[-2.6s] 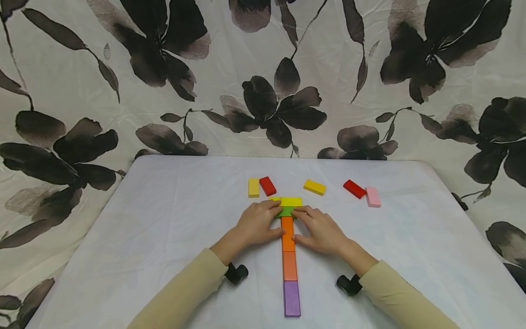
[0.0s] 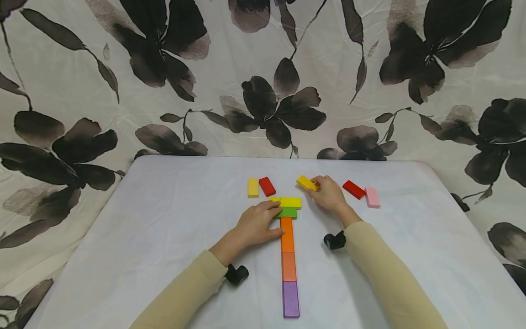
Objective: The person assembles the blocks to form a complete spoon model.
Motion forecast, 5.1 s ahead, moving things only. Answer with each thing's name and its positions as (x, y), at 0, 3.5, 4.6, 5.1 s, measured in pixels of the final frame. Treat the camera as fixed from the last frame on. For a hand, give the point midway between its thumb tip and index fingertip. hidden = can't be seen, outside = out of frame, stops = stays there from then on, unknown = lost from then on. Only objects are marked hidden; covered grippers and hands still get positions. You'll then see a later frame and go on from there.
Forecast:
short golden yellow block: (307, 184) (299, 191) stops
left hand: (271, 218) (270, 220) (256, 185) (256, 184)

